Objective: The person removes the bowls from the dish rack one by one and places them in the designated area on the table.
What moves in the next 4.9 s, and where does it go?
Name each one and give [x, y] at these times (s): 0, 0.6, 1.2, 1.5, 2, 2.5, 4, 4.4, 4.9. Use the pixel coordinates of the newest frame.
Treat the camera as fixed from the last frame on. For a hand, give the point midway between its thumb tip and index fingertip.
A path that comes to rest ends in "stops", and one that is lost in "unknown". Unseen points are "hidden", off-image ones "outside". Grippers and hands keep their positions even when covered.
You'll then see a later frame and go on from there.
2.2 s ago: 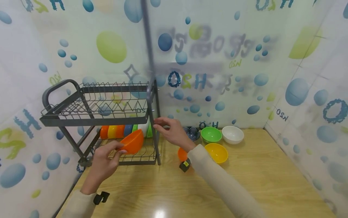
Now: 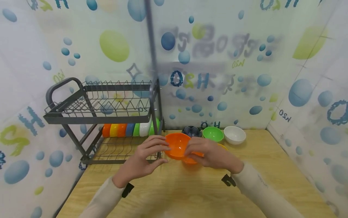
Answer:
orange plastic bowl: [178, 146] [187, 134] [190, 139] [190, 145] [190, 150] stops
left hand: [165, 157] [149, 130] [153, 127] [153, 128] [154, 128] [154, 129] [153, 128] [151, 127] [148, 126]
right hand: [184, 158] [190, 148] [191, 151] [191, 156] [192, 162] [191, 163] [179, 144] [170, 135] [159, 124]

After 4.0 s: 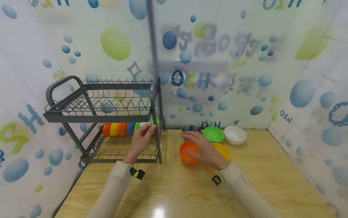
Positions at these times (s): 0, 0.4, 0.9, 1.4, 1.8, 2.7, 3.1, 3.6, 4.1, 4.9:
green plastic bowl: [156, 123] [156, 123] [156, 123] [156, 123] [156, 123] [152, 124] [151, 126] [150, 125] [147, 120] [142, 120]
left hand: [154, 128] [152, 127] [148, 125] [151, 123] [151, 125] [146, 126] [145, 124] [143, 122] [139, 118] [131, 124]
right hand: [180, 144] [171, 134] [159, 123] [151, 119] stops

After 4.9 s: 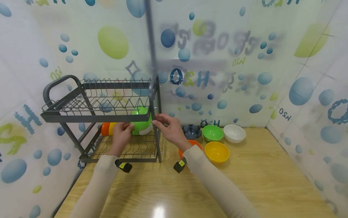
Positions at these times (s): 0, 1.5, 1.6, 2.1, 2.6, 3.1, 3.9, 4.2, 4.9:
green plastic bowl: [141, 120] [140, 141] [141, 142] [162, 149] [178, 152] [183, 154] [192, 141] [199, 133] [212, 120]
left hand: [130, 123] [126, 148] [127, 149] [144, 156] [163, 158] [167, 160] [163, 143] [150, 131] [151, 126]
right hand: [150, 119] [160, 126] [162, 127] [174, 145] [186, 162] [192, 167] [200, 154] [206, 145] [214, 131]

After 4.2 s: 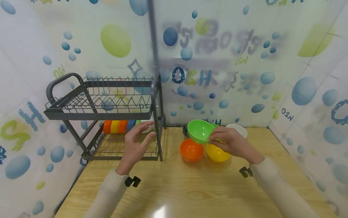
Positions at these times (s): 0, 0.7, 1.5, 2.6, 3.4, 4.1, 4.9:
green plastic bowl: [201, 131] [214, 119] [213, 128] stops
left hand: [152, 129] [153, 124] [156, 126] [155, 126] [156, 126] [155, 126] [143, 120]
right hand: [207, 144] [216, 130] [214, 135] [213, 139] [208, 131] [198, 124] [176, 119]

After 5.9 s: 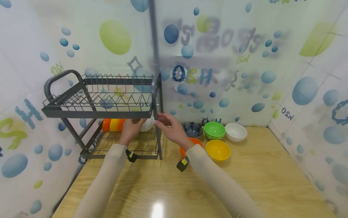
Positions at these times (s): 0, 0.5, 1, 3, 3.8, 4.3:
white plastic bowl: [147, 125] [147, 125] [147, 124] [146, 119] [142, 126] [138, 134]
left hand: [142, 115] [139, 116] [139, 115] [135, 115] [129, 128] [124, 140]

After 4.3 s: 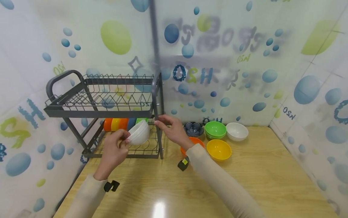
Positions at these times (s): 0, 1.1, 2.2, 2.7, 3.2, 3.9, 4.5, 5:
white plastic bowl: [138, 133] [162, 142] [188, 145] [192, 142] [200, 136] [222, 122] [237, 119] [238, 125]
left hand: [125, 139] [148, 151] [172, 153] [177, 148] [159, 128] [152, 120] [157, 121] [157, 121]
right hand: [152, 120] [176, 134] [193, 160] [196, 157] [204, 152] [221, 134] [234, 127] [235, 130]

